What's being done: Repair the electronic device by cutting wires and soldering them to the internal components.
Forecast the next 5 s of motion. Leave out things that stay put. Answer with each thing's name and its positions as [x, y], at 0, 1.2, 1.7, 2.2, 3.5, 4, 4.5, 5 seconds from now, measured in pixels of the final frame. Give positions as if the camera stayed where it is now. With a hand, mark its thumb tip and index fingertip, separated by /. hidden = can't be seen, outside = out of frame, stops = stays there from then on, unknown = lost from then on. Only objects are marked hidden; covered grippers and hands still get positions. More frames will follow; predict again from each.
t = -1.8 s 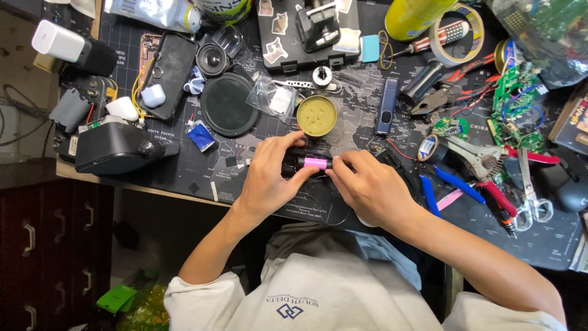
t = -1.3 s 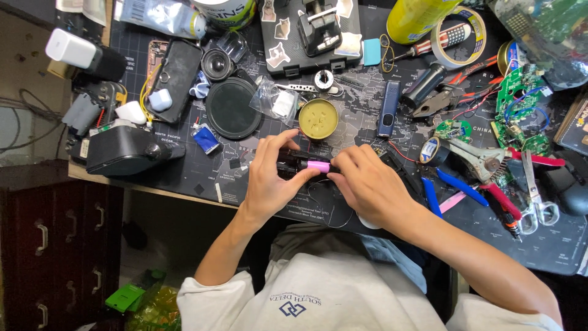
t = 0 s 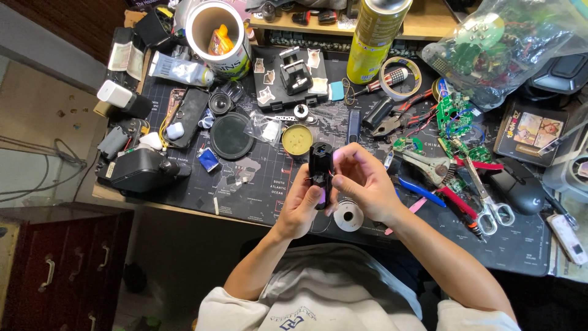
black opened electronic device with pink battery: [321, 175] [327, 160] [334, 159] [346, 155] [350, 171] [360, 163] [366, 164] [367, 180]
left hand: [318, 186]/[331, 172] [329, 186]/[323, 145] [340, 199]/[328, 142] [328, 187]/[332, 153] [323, 188]/[333, 175] [330, 195]/[324, 173] [322, 187]/[320, 176] [319, 184]/[313, 185]
right hand: [330, 180]/[329, 168] [326, 173]/[328, 145] [335, 167]/[340, 136] [339, 166]/[348, 137] [339, 177]/[336, 165] [355, 164]/[346, 155] [363, 168]/[355, 155] [360, 185]/[359, 168]

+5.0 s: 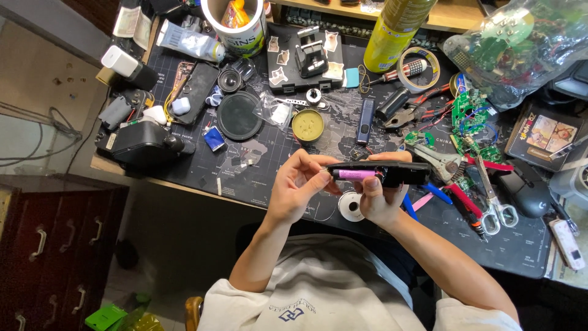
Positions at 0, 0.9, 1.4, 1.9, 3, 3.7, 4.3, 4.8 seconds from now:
black opened electronic device with pink battery: [379, 173] [378, 177] [376, 175] [364, 161] [371, 160] [375, 165] [384, 167] [397, 192]
left hand: [329, 173]/[322, 173] [327, 177]/[323, 166] [327, 181]/[322, 179] [328, 186]/[319, 187] [330, 170]/[322, 173] [328, 172]/[320, 176] [337, 180]/[339, 166] [378, 222]/[391, 187]
right hand: [371, 177]/[370, 160] [372, 183]/[371, 163] [369, 184]/[370, 160] [372, 170]/[363, 160] [380, 174]/[373, 157] [379, 177]/[375, 160] [378, 169]/[373, 157] [381, 194]/[385, 188]

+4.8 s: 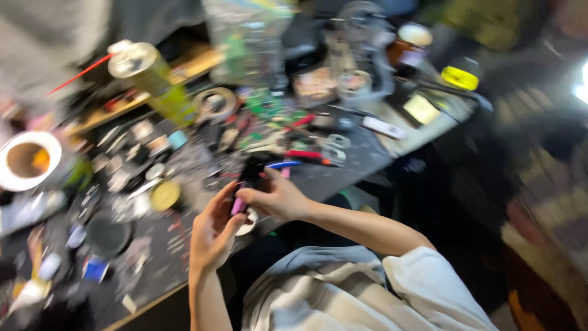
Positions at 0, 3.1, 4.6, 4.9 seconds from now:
black opened electronic device with pink battery: [246, 184] [125, 177] [130, 163] [135, 164]
black smartphone: hidden [386, 95] [231, 97] [235, 100]
left hand: [244, 214]/[236, 184] [152, 263]/[144, 253] [159, 187]/[135, 164] [161, 186]/[139, 164]
right hand: [240, 194]/[243, 189] [383, 136]/[401, 85] [242, 96]/[226, 82] [246, 99]/[227, 85]

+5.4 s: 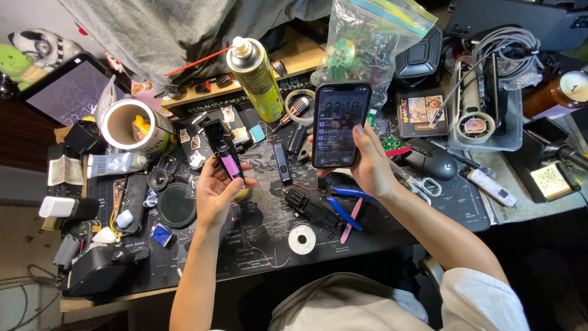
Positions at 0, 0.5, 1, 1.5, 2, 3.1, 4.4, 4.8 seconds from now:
black opened electronic device with pink battery: [223, 153] [226, 157] [226, 159] [228, 162] [221, 160] stops
black smartphone: [341, 126] [335, 129] [330, 129] [325, 131] [318, 133] [328, 134] stops
left hand: [242, 180]/[226, 151] [236, 176]/[226, 154] [237, 176]/[226, 154] [234, 174]/[230, 158] [228, 172]/[225, 159] [230, 173]/[226, 162] [228, 172]/[226, 162] [225, 171]/[224, 162]
right hand: [356, 127]/[332, 111] [348, 129]/[327, 115] [349, 128]/[321, 116] [345, 130]/[316, 118] [317, 176]/[310, 135] [354, 141]/[317, 136] [342, 143]/[314, 137] [342, 142]/[315, 140]

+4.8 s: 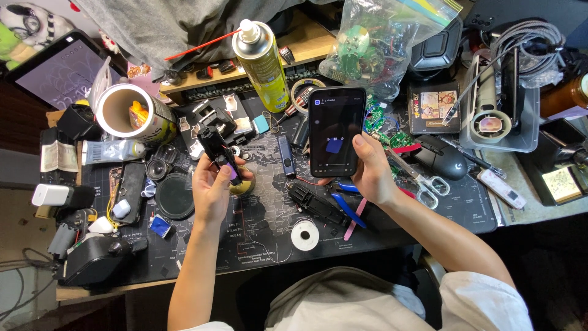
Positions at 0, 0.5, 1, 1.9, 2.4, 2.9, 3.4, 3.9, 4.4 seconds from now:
black opened electronic device with pink battery: [221, 156] [222, 155] [223, 150] [242, 145] [274, 118] [273, 128] stops
black smartphone: [336, 132] [336, 132] [336, 133] [331, 143] [315, 155] [308, 162] stops
left hand: [227, 165]/[226, 155] [228, 164]/[228, 154] [235, 164]/[208, 134] [253, 174]/[267, 169] [299, 171]/[304, 137] [300, 190]/[304, 144] [317, 201]/[303, 144] [316, 201]/[302, 144] [314, 199]/[307, 147]
right hand: [354, 140]/[324, 135] [357, 140]/[325, 135] [354, 138]/[323, 131] [348, 154]/[324, 145] [321, 198]/[310, 160] [317, 202]/[306, 168] [316, 188]/[308, 165] [326, 179]/[307, 160] [332, 176]/[308, 158]

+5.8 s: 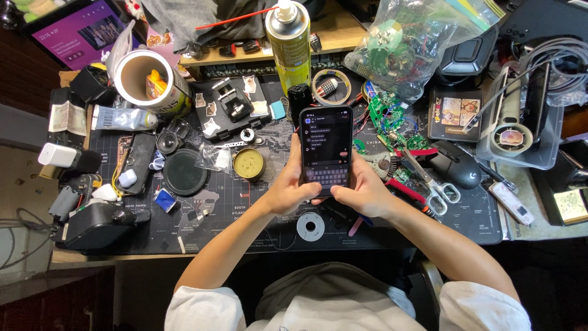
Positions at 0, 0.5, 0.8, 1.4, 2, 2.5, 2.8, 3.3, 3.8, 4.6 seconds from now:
black opened electronic device with pink battery: [297, 113] [296, 111] [259, 132] [106, 272] [184, 234] [242, 208] [249, 201] [265, 184] [269, 184] [272, 186]
black smartphone: [326, 152] [326, 151] [332, 145] [189, 178] [190, 186] [196, 187] stops
left hand: [323, 192]/[323, 133] [320, 185]/[324, 134] [266, 172]/[276, 150] [117, 288]/[72, 287] [188, 254]/[174, 229] [246, 225]/[231, 197] [252, 219]/[239, 193] [271, 201]/[253, 177] [273, 204]/[256, 181] [278, 203]/[259, 182]
right hand: [329, 190]/[323, 157] [337, 169]/[327, 146] [345, 162]/[327, 134] [172, 188]/[186, 171] [196, 179]/[195, 164] [258, 205]/[246, 204] [267, 190]/[259, 196] [280, 178]/[272, 168] [286, 184]/[280, 181] [283, 201]/[281, 206]

